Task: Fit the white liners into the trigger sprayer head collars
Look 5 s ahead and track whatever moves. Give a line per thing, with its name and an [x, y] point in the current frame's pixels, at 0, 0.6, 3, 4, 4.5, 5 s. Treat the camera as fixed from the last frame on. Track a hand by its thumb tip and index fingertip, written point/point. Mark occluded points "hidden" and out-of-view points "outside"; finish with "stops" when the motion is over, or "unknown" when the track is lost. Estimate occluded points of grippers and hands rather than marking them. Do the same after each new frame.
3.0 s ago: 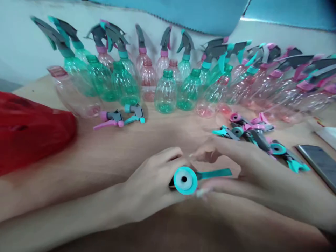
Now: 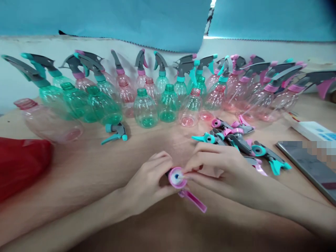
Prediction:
pink and grey trigger sprayer head: [180, 182] [172, 181] [168, 181] [172, 184] [171, 183] [169, 184]
white ring liner: [177, 177] [174, 181] [170, 184] [174, 187] stops
left hand: [187, 184]/[179, 181] [183, 185]/[178, 175] [182, 186]/[169, 189] [185, 187]/[172, 188] [191, 199]/[174, 191] [187, 195]/[180, 186]
right hand: [188, 177]/[186, 180] [186, 185]/[182, 199] [184, 186]/[180, 193] [191, 198]/[174, 192] [185, 185]/[181, 196] [191, 191]/[186, 196]

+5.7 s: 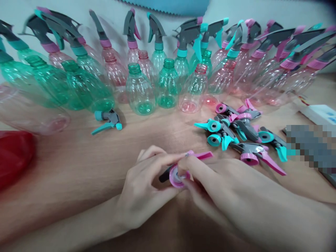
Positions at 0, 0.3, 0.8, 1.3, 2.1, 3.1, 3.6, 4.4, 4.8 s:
pink and grey trigger sprayer head: [176, 173] [175, 169] [173, 168] [174, 169] [175, 169] [182, 183] [176, 166] [176, 167] [178, 173]
white ring liner: [178, 176] [175, 171] [173, 170] [175, 171] [174, 171] [183, 187] [173, 174] [173, 171] [177, 176]
left hand: [185, 176]/[186, 163] [186, 177]/[178, 166] [183, 173]/[177, 165] [185, 175]/[177, 167] [184, 173]/[174, 171] [190, 188]/[179, 178] [185, 174]/[175, 166] [187, 180]/[173, 169] [190, 189]/[176, 173]
right hand: [200, 185]/[188, 190] [194, 179]/[184, 180] [190, 173]/[176, 178] [191, 171]/[180, 171] [180, 170]/[180, 173] [192, 182]/[193, 190] [195, 183]/[191, 192] [180, 177]/[181, 186] [188, 176]/[187, 182]

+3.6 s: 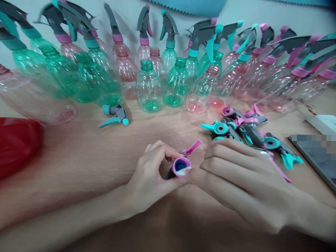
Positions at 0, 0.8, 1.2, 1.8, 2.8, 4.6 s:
pink and grey trigger sprayer head: [180, 165] [180, 166] [181, 172] [181, 171] [184, 172] [251, 144]
teal and grey trigger sprayer head: [116, 114] [116, 114] [116, 114] [116, 114] [116, 114] [110, 118]
left hand: [192, 173]/[182, 164] [194, 179]/[180, 167] [196, 187]/[183, 171] [192, 181]/[185, 170] [196, 184]/[188, 170] [111, 128]/[106, 127]
right hand: [208, 181]/[200, 191] [189, 175]/[189, 184] [197, 175]/[195, 180] [196, 179]/[199, 188] [202, 179]/[211, 191] [263, 130]/[254, 126]

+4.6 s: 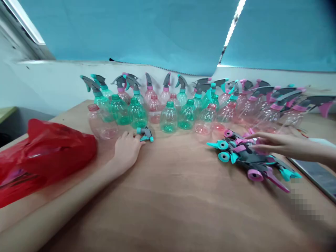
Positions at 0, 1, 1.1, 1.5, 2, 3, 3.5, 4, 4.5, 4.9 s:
teal and grey trigger sprayer head: [145, 134] [207, 167] [206, 166] [196, 157] [192, 154] [193, 155] [194, 157] [197, 163] [197, 165] [197, 166]
white ring liner: hidden [205, 167] [203, 166] [196, 157] [191, 157] [194, 159] [195, 161] [198, 170] stops
left hand: [145, 140]/[141, 140] [196, 168]/[200, 163] [199, 170]/[200, 163] [200, 168]/[200, 159] [197, 163]/[195, 153] [204, 170]/[197, 158] [203, 172]/[199, 156] [204, 185]/[193, 179] [203, 187]/[198, 180] [205, 187]/[202, 180]
right hand: [255, 144]/[249, 141] [204, 174]/[203, 164] [205, 172]/[202, 164] [201, 160]/[194, 155] [206, 164]/[194, 157] [203, 160]/[195, 163] [204, 159]/[198, 165] [204, 163]/[202, 172] [206, 165]/[204, 175] [210, 169]/[208, 183]

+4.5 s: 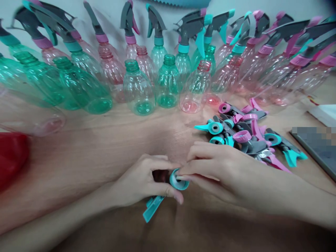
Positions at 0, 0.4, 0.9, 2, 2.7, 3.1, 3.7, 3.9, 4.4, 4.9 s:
teal and grey trigger sprayer head: [172, 182] [173, 183] [173, 186] [176, 194] [177, 197] [176, 199] [176, 200] [175, 197] [175, 190] [174, 195]
white ring liner: [179, 178] [181, 179] [182, 183] [185, 189] [187, 192] [186, 194] [185, 191] [184, 189] [183, 187] hidden
left hand: [185, 202]/[178, 188] [188, 202]/[184, 188] [189, 206]/[186, 188] [195, 214]/[190, 196] [192, 219]/[193, 194] [197, 222]/[194, 201] [194, 209]/[188, 196] [193, 208]/[189, 191] [193, 204]/[190, 192] [193, 215]/[189, 203]
right hand: [188, 177]/[185, 187] [194, 179]/[192, 200] [192, 179]/[186, 197] [195, 199]/[205, 195] [200, 200]/[208, 198] [195, 204]/[204, 200] [205, 215]/[205, 220] [199, 211]/[203, 220] [196, 190]/[201, 190] [198, 205]/[201, 205]

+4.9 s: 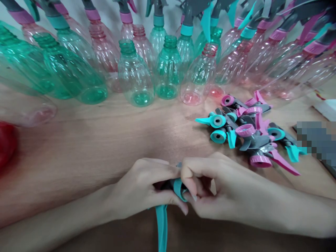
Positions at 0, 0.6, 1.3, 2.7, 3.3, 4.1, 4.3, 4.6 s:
teal and grey trigger sprayer head: [172, 190] [172, 186] [174, 184] [172, 177] stops
white ring liner: hidden hidden [185, 179] [181, 173] stops
left hand: [192, 210]/[188, 197] [186, 189]/[190, 174] [190, 192]/[190, 175] [188, 193]/[189, 170] [187, 190]/[186, 166] [188, 193]/[185, 178] stops
right hand: [197, 200]/[201, 201] [207, 202]/[204, 217] [193, 180]/[194, 186] [189, 170]/[199, 176] [192, 171]/[192, 182] [191, 172]/[189, 178] [191, 171]/[192, 177] [191, 175]/[192, 184]

